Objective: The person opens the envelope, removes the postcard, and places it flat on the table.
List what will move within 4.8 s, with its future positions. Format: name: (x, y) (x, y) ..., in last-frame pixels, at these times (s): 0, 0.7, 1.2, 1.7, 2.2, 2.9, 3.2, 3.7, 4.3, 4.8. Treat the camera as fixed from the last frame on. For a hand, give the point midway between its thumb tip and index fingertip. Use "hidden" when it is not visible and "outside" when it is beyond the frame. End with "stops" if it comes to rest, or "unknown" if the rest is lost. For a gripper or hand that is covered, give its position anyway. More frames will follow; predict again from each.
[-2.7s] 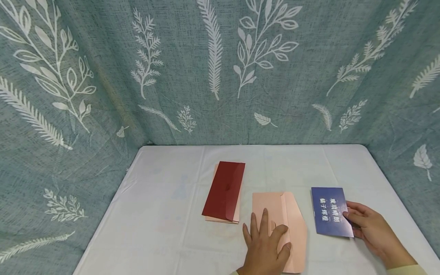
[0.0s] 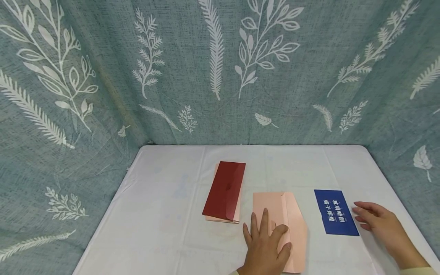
right hand: (343, 201) (309, 205) (292, 213) (287, 215) (285, 221) stops

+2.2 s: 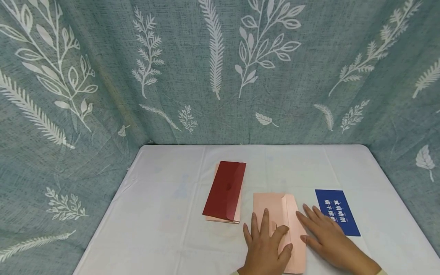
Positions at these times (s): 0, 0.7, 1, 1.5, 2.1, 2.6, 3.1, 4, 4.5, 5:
left hand: (278, 232) (278, 234) (278, 234) (276, 231) (266, 215) (249, 200) (235, 193) (191, 177) (180, 179) (185, 180)

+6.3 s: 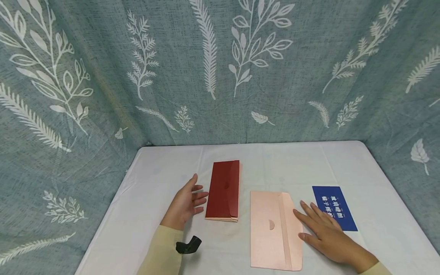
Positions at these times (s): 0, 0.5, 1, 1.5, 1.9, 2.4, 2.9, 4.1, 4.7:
dark red envelope: (223, 189) (224, 188) (225, 188) (224, 189) (223, 188) (217, 186) (213, 187) (233, 193) (241, 199)
left hand: (192, 179) (195, 172) (206, 176) (208, 184) (205, 182) (199, 178) (195, 177) (213, 180) (221, 185)

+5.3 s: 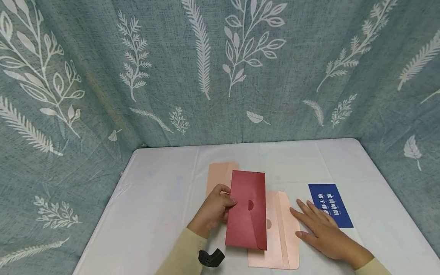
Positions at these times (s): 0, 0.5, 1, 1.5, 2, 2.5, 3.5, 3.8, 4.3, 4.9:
dark red envelope: (247, 209) (259, 223) (262, 227) (262, 229) stops
left hand: (226, 194) (237, 206) (240, 210) (238, 209) (237, 206) (245, 213) unknown

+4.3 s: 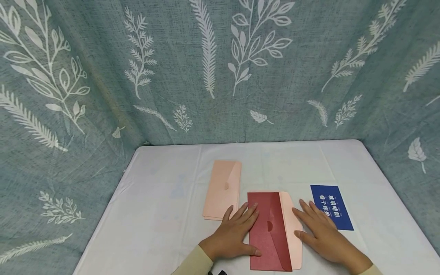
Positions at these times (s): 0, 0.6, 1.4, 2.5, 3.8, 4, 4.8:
right hand: (281, 217) (270, 214) (258, 223) unknown

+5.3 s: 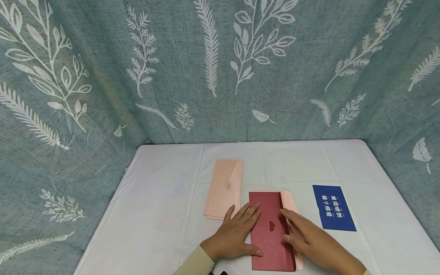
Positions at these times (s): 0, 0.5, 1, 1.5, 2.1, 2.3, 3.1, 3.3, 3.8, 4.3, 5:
right hand: (269, 219) (278, 219) (281, 222) stops

